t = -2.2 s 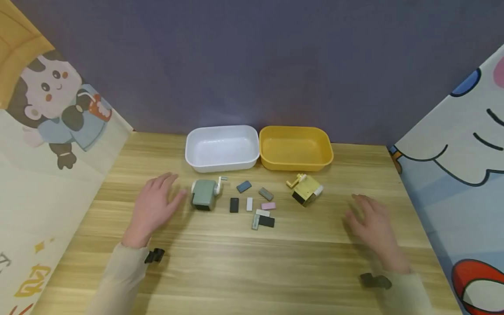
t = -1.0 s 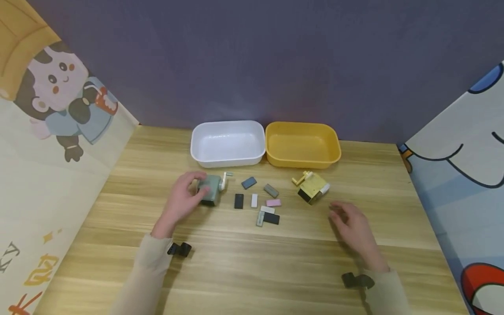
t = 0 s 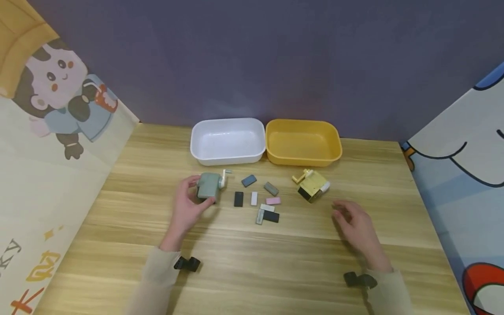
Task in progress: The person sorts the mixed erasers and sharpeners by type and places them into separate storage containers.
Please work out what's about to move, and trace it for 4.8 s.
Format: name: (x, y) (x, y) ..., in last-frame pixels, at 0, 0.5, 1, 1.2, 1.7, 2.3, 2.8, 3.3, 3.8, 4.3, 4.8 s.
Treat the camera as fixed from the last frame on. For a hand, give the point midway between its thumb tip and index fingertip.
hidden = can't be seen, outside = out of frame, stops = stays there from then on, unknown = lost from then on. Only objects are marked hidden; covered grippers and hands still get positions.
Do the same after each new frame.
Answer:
green hand-crank pencil sharpener: (209, 186) (208, 185) (208, 184) (208, 183) (206, 183) (204, 182) (204, 181) (201, 176) (198, 168) (198, 158) (199, 147)
left hand: (207, 188) (208, 186) (208, 186) (207, 185) (206, 185) (202, 186) (201, 186) (197, 182) (194, 174) (194, 162) (194, 151)
right hand: (338, 208) (328, 212) (307, 214) (301, 214) (320, 216) (348, 212) (335, 215) (315, 219) (310, 222) (329, 218) (340, 217)

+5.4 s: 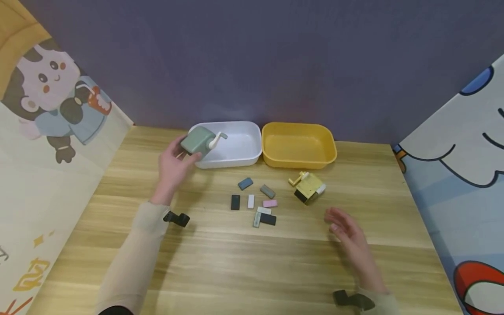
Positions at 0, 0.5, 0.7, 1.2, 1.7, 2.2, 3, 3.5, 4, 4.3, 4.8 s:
green hand-crank pencil sharpener: (198, 141) (198, 138) (200, 138) (207, 138) (210, 139) (217, 134) (217, 141) (221, 144) (223, 143) (220, 141) (218, 141)
left hand: (194, 144) (193, 142) (194, 141) (200, 141) (205, 140) (211, 134) (211, 140) (216, 144) (217, 143) (214, 141) (213, 136)
right hand: (336, 218) (328, 220) (325, 221) (323, 222) (314, 225) (314, 226) (310, 225) (299, 230) (317, 224) (329, 222) (340, 221)

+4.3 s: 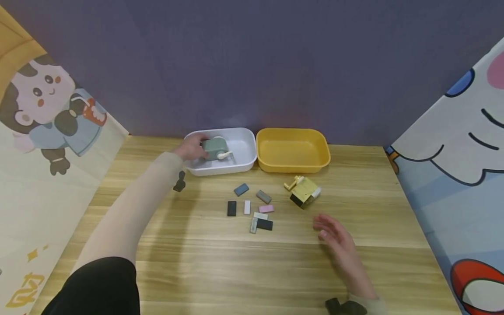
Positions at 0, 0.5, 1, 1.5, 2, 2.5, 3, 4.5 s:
left hand: (209, 148) (208, 143) (209, 143) (225, 159) (250, 179) (270, 192) (301, 196) (303, 197)
right hand: (324, 225) (335, 223) (329, 225) (306, 232) (311, 230) (330, 222) (340, 220) (305, 233)

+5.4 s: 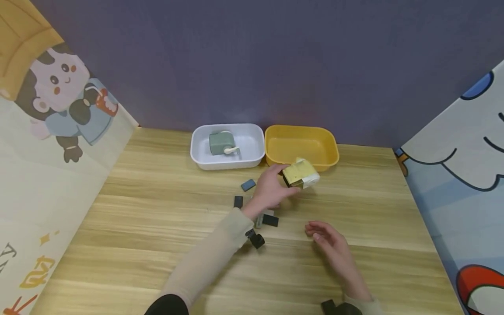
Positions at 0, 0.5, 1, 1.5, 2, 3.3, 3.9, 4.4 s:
yellow hand-crank pencil sharpener: (299, 173) (275, 166) (249, 157) (237, 145) (238, 137) (247, 143) (246, 148) (245, 150)
left hand: (298, 178) (273, 172) (246, 163) (232, 150) (233, 140) (240, 145) (240, 151) (245, 143)
right hand: (316, 231) (332, 226) (345, 225) (345, 224) (346, 227) (348, 229) (345, 230) (343, 228)

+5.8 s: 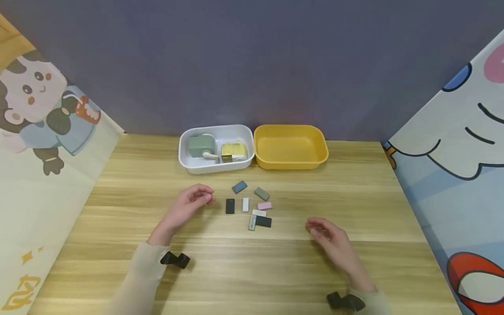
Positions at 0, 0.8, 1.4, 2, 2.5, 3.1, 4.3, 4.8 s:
pink eraser: (265, 206) (265, 206) (265, 206) (264, 206) (267, 205) (273, 204) (292, 156) (285, 140)
left hand: (212, 195) (203, 210) (215, 219) (220, 221) (207, 216) (183, 212) (202, 216) (215, 222)
right hand: (313, 227) (297, 214) (273, 206) (269, 207) (271, 207) (277, 207) (299, 157) (290, 139)

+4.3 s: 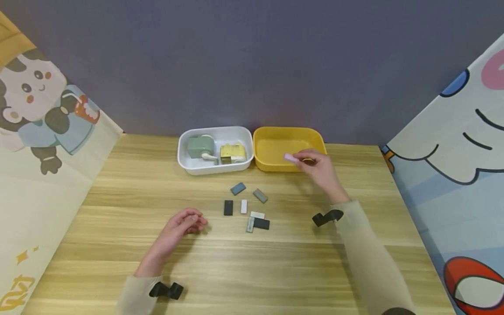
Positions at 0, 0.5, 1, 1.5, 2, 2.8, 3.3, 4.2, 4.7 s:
pink eraser: (291, 158) (284, 142) (280, 134) (276, 136) (270, 140) (273, 148) stops
left hand: (200, 217) (213, 224) (210, 221) (196, 212) (197, 211) (196, 212) (174, 211) (170, 212) (199, 221)
right hand: (298, 159) (289, 142) (285, 134) (281, 134) (272, 140) (279, 140) (286, 142) (298, 184) (282, 209)

